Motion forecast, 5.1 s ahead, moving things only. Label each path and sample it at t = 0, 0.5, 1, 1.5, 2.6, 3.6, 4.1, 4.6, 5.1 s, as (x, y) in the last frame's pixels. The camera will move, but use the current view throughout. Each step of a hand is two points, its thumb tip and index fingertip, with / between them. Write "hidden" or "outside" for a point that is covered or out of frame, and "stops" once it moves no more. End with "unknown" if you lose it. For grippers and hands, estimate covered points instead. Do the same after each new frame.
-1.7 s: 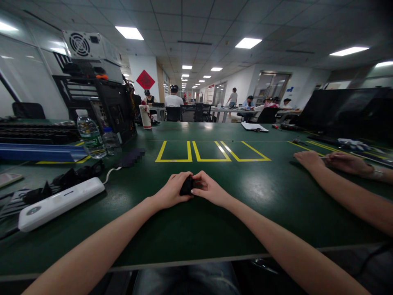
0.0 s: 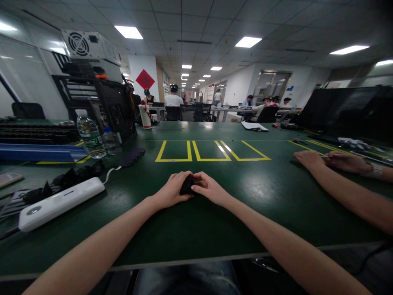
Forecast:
black computer mouse: (187, 186) (187, 185) (187, 185) (187, 185) (156, 197) (193, 181) (194, 188) stops
left hand: (192, 197)/(196, 175) (192, 197)/(195, 176) (192, 197)/(195, 176) (192, 196)/(195, 175) (159, 207)/(163, 185) (198, 193)/(197, 173) (200, 199)/(204, 176) (198, 197)/(200, 175) (198, 196)/(200, 175)
right hand: (193, 188)/(192, 179) (194, 188)/(192, 178) (194, 189)/(194, 181) (196, 186)/(193, 179) (165, 208)/(163, 191) (198, 185)/(193, 176) (201, 192)/(199, 180) (199, 186)/(198, 179) (199, 190)/(198, 181)

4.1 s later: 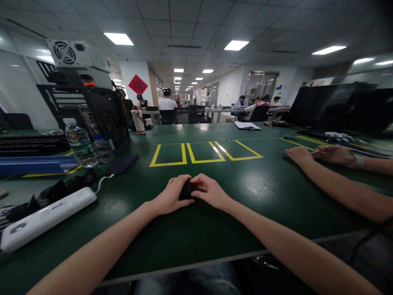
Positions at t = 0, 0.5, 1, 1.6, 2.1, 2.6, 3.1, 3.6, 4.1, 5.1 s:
right hand: (193, 194)/(190, 183) (190, 189)/(189, 181) (191, 193)/(190, 184) (189, 194)/(187, 183) (188, 191)/(187, 183) stops

